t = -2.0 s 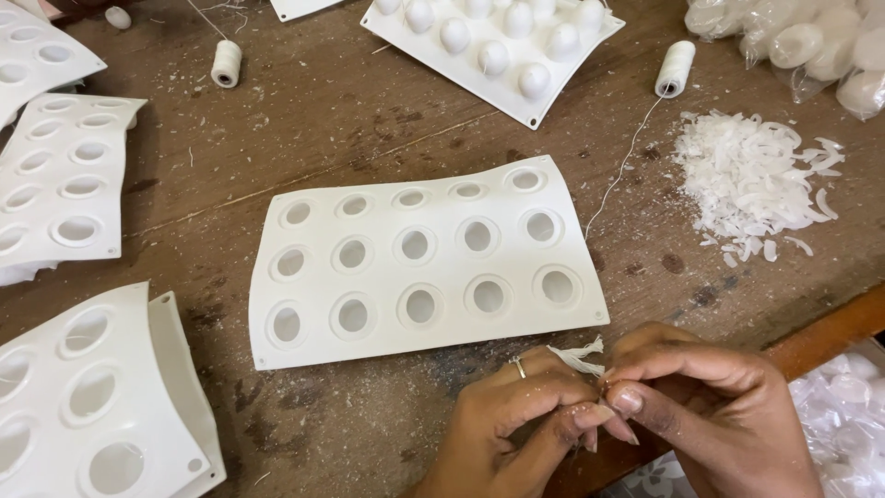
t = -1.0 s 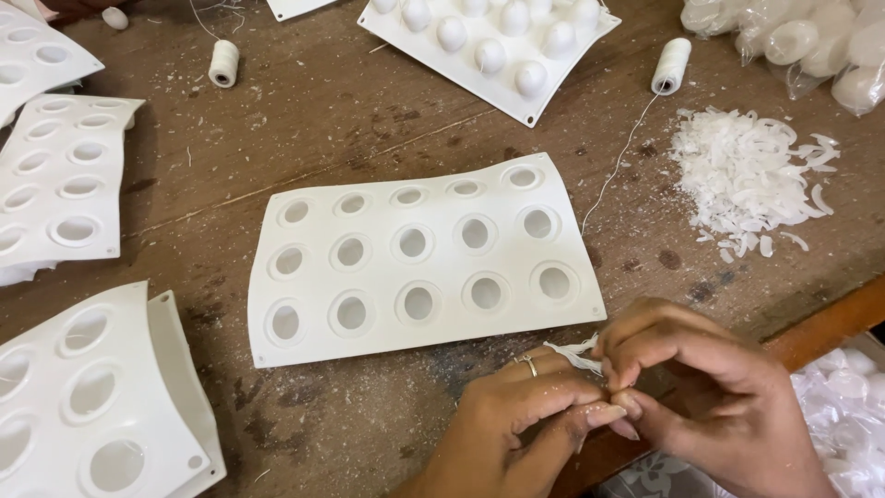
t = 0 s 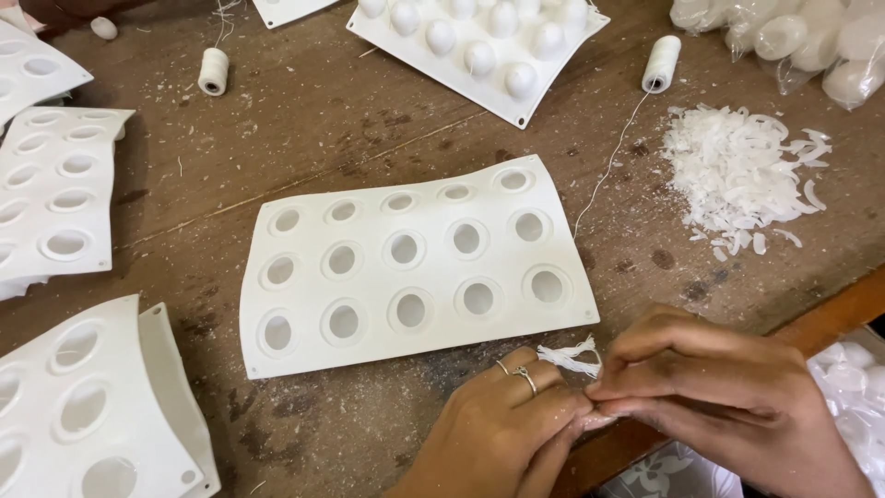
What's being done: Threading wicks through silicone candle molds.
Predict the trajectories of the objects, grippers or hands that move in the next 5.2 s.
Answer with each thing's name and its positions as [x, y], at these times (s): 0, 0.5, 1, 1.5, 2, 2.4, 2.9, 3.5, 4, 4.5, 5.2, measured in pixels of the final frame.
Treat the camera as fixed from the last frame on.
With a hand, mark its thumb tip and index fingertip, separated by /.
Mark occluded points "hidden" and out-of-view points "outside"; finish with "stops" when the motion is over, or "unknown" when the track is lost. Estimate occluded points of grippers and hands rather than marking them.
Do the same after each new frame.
long metal needle: [609, 387] [618, 387] [648, 338] [605, 296] [579, 313] [579, 315] [583, 315] [581, 314] [581, 309] [577, 300] [561, 287]
short white cotton wick: [637, 392] [665, 403] [719, 375] [660, 365] [634, 399] [636, 412] hidden hidden hidden hidden hidden
left hand: [579, 421]/[581, 411] [587, 405]/[584, 366] [523, 227]/[501, 232] [513, 245]/[510, 263] [514, 243]/[512, 240] [517, 242]/[515, 240] [522, 251]/[514, 211] [516, 252]/[516, 199] [515, 260]/[516, 204] [526, 265]/[530, 207] [531, 274]/[541, 212]
right hand: [626, 412]/[606, 387] [670, 398]/[636, 379] [727, 365]/[701, 346] [672, 355]/[659, 335] [647, 382]/[633, 349] [642, 382]/[624, 349] [638, 386]/[623, 347] [640, 376]/[627, 344] [645, 379]/[633, 339] [630, 356]/[621, 322] [584, 314]/[576, 282]

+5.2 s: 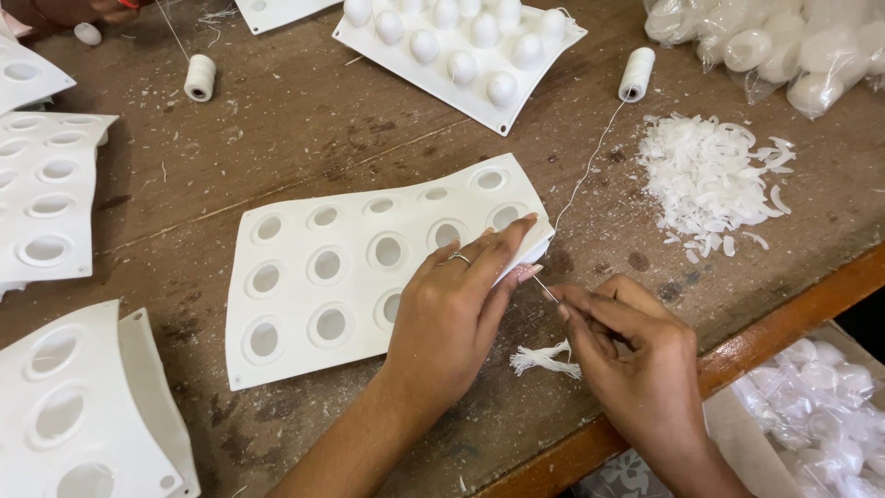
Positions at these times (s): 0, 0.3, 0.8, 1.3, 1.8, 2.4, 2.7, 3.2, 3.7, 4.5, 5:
long metal needle: [546, 288] [533, 285] [487, 221] [513, 223] [508, 220] [529, 108] [537, 158] [547, 230] [536, 264] [534, 275] hidden
short white cotton wick: hidden [551, 332] [542, 317] hidden hidden hidden [540, 319] [519, 273] hidden hidden hidden
left hand: [517, 275]/[525, 214] [511, 276]/[516, 214] [525, 289]/[531, 223] [516, 295]/[530, 244] [519, 293]/[533, 254] [504, 274]/[522, 252] [503, 267]/[517, 244] [513, 321]/[525, 305] [517, 323]/[526, 302] [521, 310]/[520, 303] [514, 295]/[518, 282]
right hand: [569, 314]/[561, 283] [555, 310]/[547, 287] [552, 292]/[538, 274] [543, 227]/[532, 220] [501, 186]/[495, 203] [544, 109]/[526, 130] [558, 141]/[549, 152] [543, 258]/[527, 252] [540, 279]/[539, 274] [532, 291]/[516, 274] [533, 262]/[515, 270]

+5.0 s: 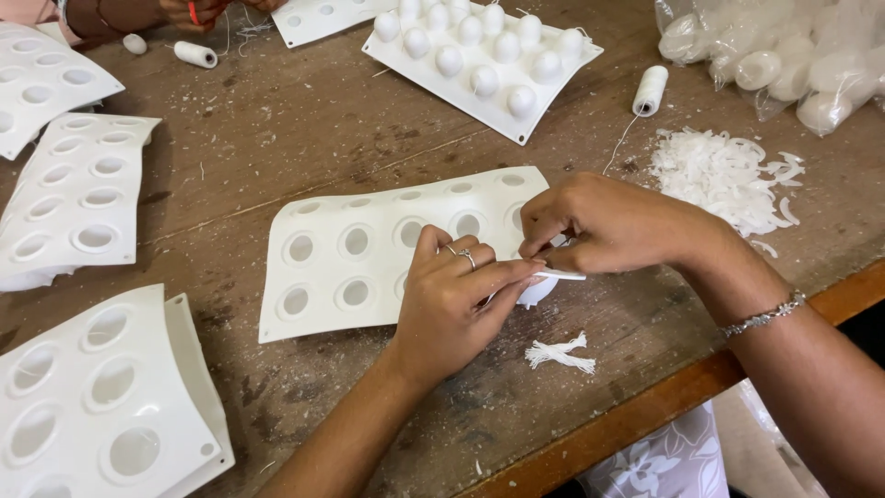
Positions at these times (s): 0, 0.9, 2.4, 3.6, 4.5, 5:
long metal needle: hidden hidden [687, 290] [581, 413] [590, 408] [537, 352]
short white cotton wick: hidden hidden hidden [568, 346] [602, 336] [556, 363]
left hand: [533, 281]/[536, 269] [509, 239]/[506, 235] [577, 320]/[556, 281] [552, 414]/[561, 394] [553, 416]/[568, 405] [529, 368]/[540, 346]
right hand: [550, 255]/[532, 262] [588, 301]/[586, 281] [666, 300]/[634, 279] [592, 364]/[585, 349] [652, 351]/[633, 328] [583, 375]/[569, 352]

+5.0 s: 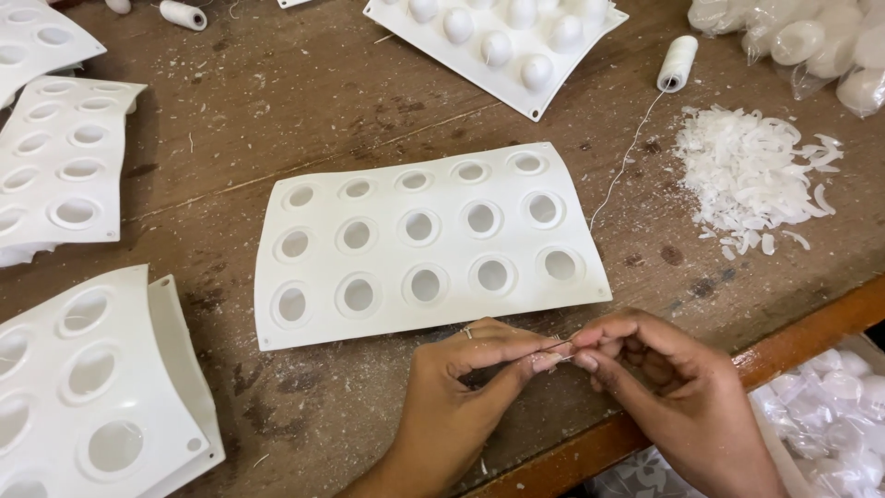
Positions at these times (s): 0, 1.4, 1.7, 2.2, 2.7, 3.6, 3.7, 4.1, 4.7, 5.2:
long metal needle: [550, 349] [470, 328] [475, 326] [553, 353] [568, 356] [569, 361] [568, 361] [568, 362] [562, 356] [557, 347]
short white cotton wick: [568, 358] [589, 349] [549, 362] [564, 351] [577, 333] [600, 345] [599, 345] [602, 347] [564, 346] [570, 343]
left hand: [541, 366]/[555, 342] [502, 326]/[501, 323] [505, 326]/[501, 322] [536, 371]/[548, 334] [540, 374]/[552, 349] [549, 375]/[544, 371] [549, 377]/[544, 369] [552, 377]/[544, 369] [547, 381]/[549, 373] [513, 375]/[530, 353]
right hand: [597, 371]/[583, 347] [585, 364]/[576, 352] [551, 372]/[548, 357] [586, 366]/[579, 342] [605, 351]/[596, 327] [590, 347]/[591, 324] [586, 346]/[590, 324] [582, 345]/[586, 323] [589, 350]/[587, 323] [583, 357]/[588, 335]

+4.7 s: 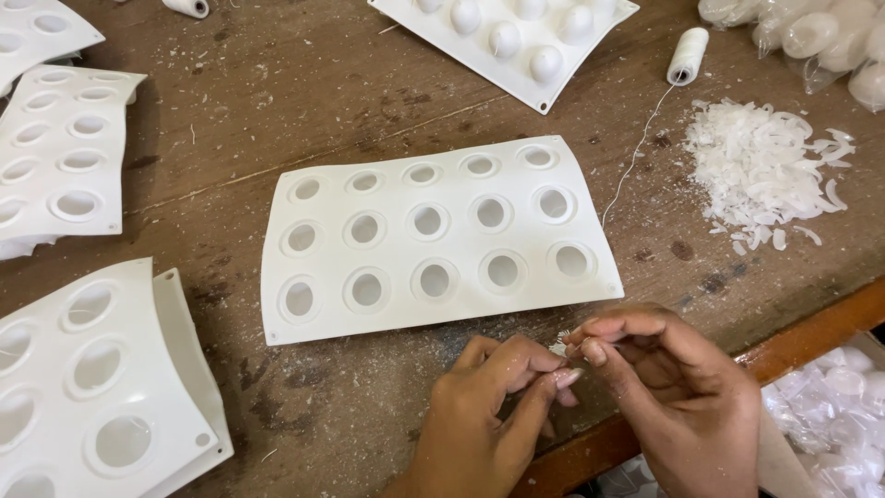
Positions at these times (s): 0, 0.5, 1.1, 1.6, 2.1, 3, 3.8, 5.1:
white silicone candle mold: [436, 239] [436, 239] [436, 239] [436, 239] [436, 239] [408, 225] [374, 178] [415, 235]
long metal needle: [573, 358] [568, 349] [567, 352] [571, 365] [590, 395] [664, 295] [602, 277] [545, 313]
short white cotton wick: [574, 347] [581, 345] [576, 352] [579, 366] [604, 422] [696, 371] [631, 364] [582, 404]
left hand: [558, 384]/[559, 376] [522, 377]/[540, 355] [526, 380]/[540, 353] [535, 385]/[549, 364] [562, 406]/[564, 385] [418, 161]/[441, 161] [356, 148]/[378, 148] [471, 178]/[473, 197]
right hand: [600, 352]/[598, 324] [594, 359]/[600, 337] [605, 371]/[621, 373] [619, 358]/[606, 332] [625, 418]/[601, 391] [727, 352]/[713, 329] [654, 339]/[637, 319] [604, 378]/[587, 346]

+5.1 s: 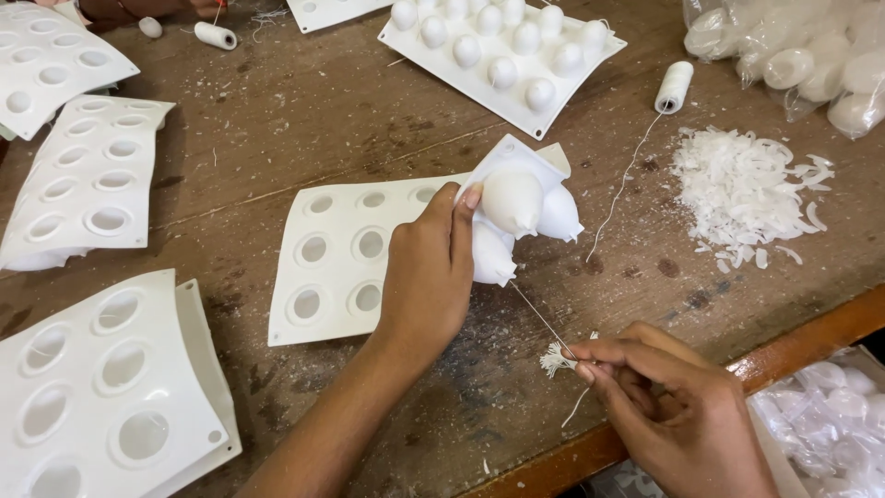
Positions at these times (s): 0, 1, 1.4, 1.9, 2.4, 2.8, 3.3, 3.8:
white silicone candle mold: [419, 245] [421, 247] [420, 248] [435, 249] [434, 251] [432, 249] [436, 253] [442, 254]
long metal needle: [541, 320] [537, 312] [526, 308] [522, 311] [498, 283] [479, 261] [456, 234] [428, 236]
short white cotton wick: [575, 405] [561, 386] [536, 374] [526, 363] [524, 354] [526, 328] [481, 299] [438, 271]
left hand: [470, 193]/[473, 211] [497, 231]/[489, 216] [504, 232]/[498, 214] [480, 229]/[475, 217] [487, 256]/[491, 233] [482, 244]/[468, 214] [464, 226]/[448, 199] [420, 191]/[407, 179]
right hand: [596, 381]/[580, 351] [580, 353]/[566, 323] [548, 332]/[540, 310] [540, 335]/[534, 322] [532, 328]/[531, 316] [500, 330]/[533, 285] [516, 311]/[539, 286] [532, 341]/[546, 314]

